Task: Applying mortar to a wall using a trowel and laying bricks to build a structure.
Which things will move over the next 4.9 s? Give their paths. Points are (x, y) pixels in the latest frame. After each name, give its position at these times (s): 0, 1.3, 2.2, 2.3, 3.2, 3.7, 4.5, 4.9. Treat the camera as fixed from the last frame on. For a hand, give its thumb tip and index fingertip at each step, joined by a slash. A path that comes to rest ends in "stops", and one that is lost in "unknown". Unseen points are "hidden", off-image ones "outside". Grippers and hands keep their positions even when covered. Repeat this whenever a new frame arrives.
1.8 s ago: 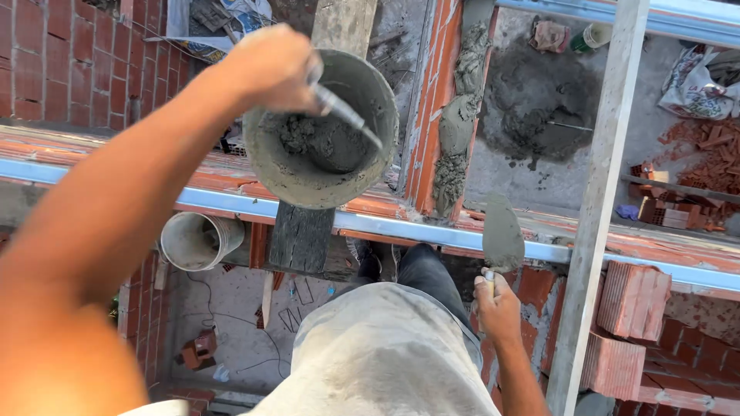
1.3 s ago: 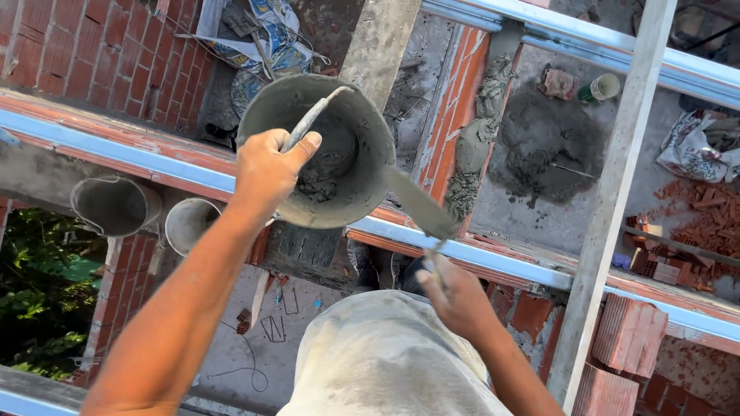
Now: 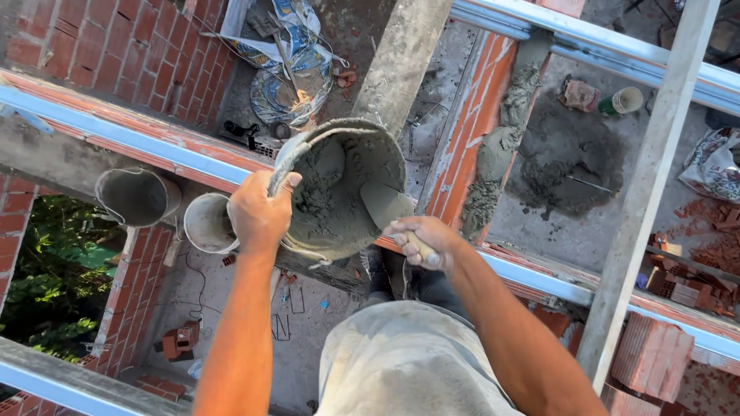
mortar bucket: (340, 188) (324, 184) (317, 176) (316, 181) (316, 186) (313, 181) (312, 186) (316, 191)
trowel with wooden handle: (393, 214) (354, 209) (339, 199) (343, 201) (348, 201) (331, 209) (335, 210) (356, 185)
left hand: (298, 174)/(275, 183) (294, 164)/(280, 157) (278, 166)/(271, 166) (277, 168)/(268, 168) (277, 171)/(271, 170) (280, 169)/(272, 162) (287, 183)/(274, 174) (290, 179)/(277, 170)
right hand: (395, 222)/(391, 228) (374, 239)/(376, 226) (361, 229)/(371, 221) (374, 224)/(382, 216) (382, 224)/(388, 212) (348, 235)/(354, 238) (348, 235)/(362, 234) (393, 215)/(401, 206)

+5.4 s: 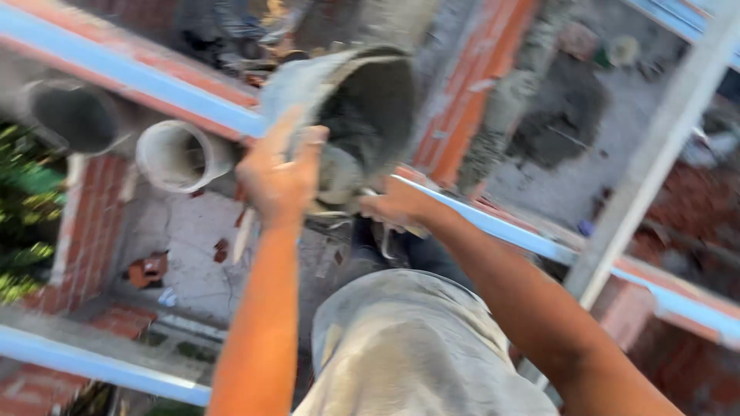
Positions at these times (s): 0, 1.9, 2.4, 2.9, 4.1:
mortar bucket: (341, 127) (293, 118) (341, 114) (348, 107) (295, 116)
trowel with wooden handle: (345, 179) (499, 188) (371, 136) (374, 156) (496, 153)
left hand: (320, 127)/(298, 113) (200, 132)/(202, 176) (303, 101)/(287, 90) (310, 87)/(294, 85) (229, 102)/(207, 107)
right hand: (361, 209)/(370, 214) (498, 225)/(503, 225) (404, 170)/(421, 174) (418, 198)/(408, 218) (473, 202)/(472, 211)

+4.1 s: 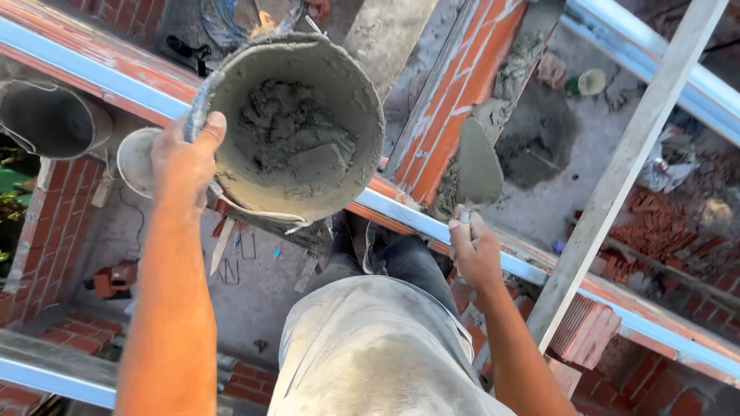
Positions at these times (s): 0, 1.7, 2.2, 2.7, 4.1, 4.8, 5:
mortar bucket: (289, 129) (305, 116) stops
trowel with wooden handle: (478, 173) (341, 134) (341, 134) (341, 134) (341, 134) (335, 130) (323, 120)
hollow red clay brick: (584, 332) (582, 333) (639, 351) (469, 236) (537, 82) (383, 252) (375, 228)
left hand: (226, 113)/(202, 117) (153, 177)/(155, 161) (401, 301)/(388, 287) (498, 242)/(476, 211) unknown
right hand: (456, 219)/(454, 228) (573, 332)/(631, 343) (650, 364)/(686, 358) (525, 273)/(540, 245) (523, 82)/(562, 58) (333, 149)/(372, 145) (323, 148)/(362, 118)

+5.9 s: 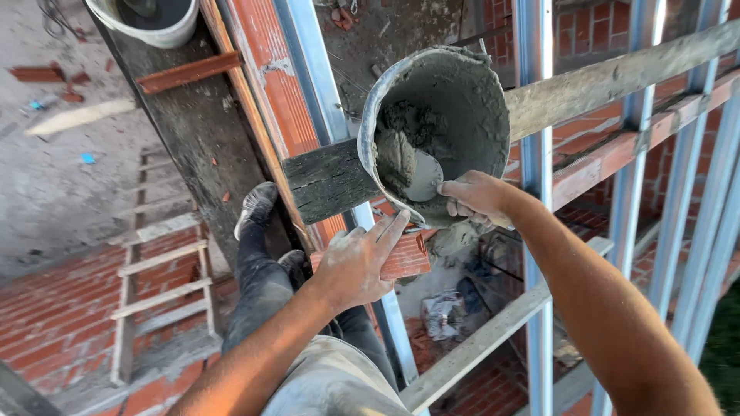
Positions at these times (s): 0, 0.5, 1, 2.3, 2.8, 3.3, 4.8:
trowel with wooden handle: (416, 173) (487, 222) (574, 329) (425, 331) (419, 328) (414, 326) (452, 307)
hollow red clay brick: (395, 257) (391, 272) (487, 291) (530, 234) (519, 217) (513, 213) (513, 208)
left hand: (387, 280)/(406, 213) (383, 305)/(390, 249) (460, 333)/(485, 270) (545, 234)/(542, 208) (534, 210)/(522, 208) (531, 213)/(523, 179) (510, 228)/(524, 191)
right hand: (441, 188)/(455, 213) (511, 267)/(511, 301) (556, 373)/(537, 381) (429, 349)/(414, 359) unknown

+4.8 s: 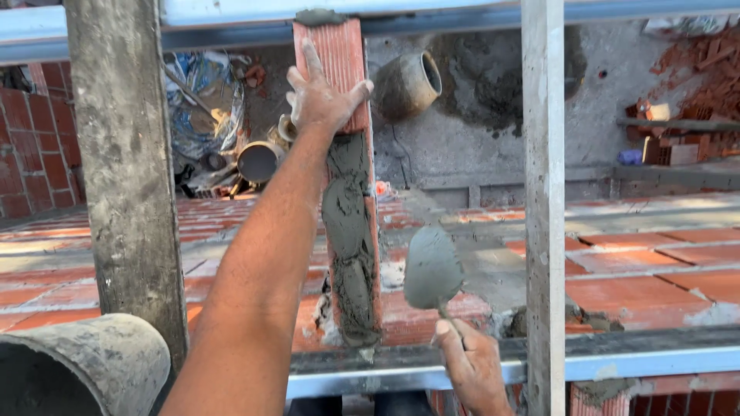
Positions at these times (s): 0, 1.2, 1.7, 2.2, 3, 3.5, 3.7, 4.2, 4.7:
trowel with wooden handle: (434, 275) (416, 78) (412, 134) (402, 156) (401, 177) (395, 189) (392, 189) (407, 280) outside
left hand: (371, 81)/(301, 42) (373, 107)/(301, 65) (371, 103)/(313, 51) (372, 107)/(313, 52) (375, 101)/(317, 52) (372, 92)/(337, 45) (375, 100)/(342, 47) (347, 394)/(343, 356) outside
right hand: (442, 322)/(445, 354) (439, 99)/(461, 123) (418, 163)/(407, 182) (410, 186)/(403, 205) (411, 204)/(402, 227) (407, 218)/(398, 240) (404, 217)/(398, 240) (426, 314)/(420, 342) outside

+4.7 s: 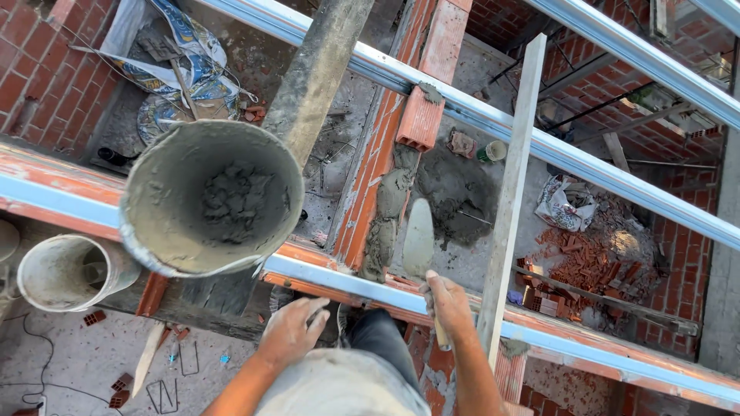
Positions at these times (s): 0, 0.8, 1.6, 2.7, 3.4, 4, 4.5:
trowel with wooden handle: (420, 246) (569, 414) outside (303, 204) (241, 192) (240, 205) (477, 213)
hollow red clay brick: hidden outside outside (234, 374) (196, 315) (215, 331) (391, 250)
left hand: (327, 313)/(328, 299) (342, 354)/(333, 334) (323, 382)/(320, 368) (258, 378)/(245, 325) (251, 315)/(205, 258) (253, 346)/(217, 288) (385, 277)/(370, 231)
right hand: (431, 274)/(421, 296) outside/(505, 399) outside (331, 241)/(368, 258) (261, 187)/(279, 188) (284, 210)/(294, 227) (499, 266)/(514, 284)

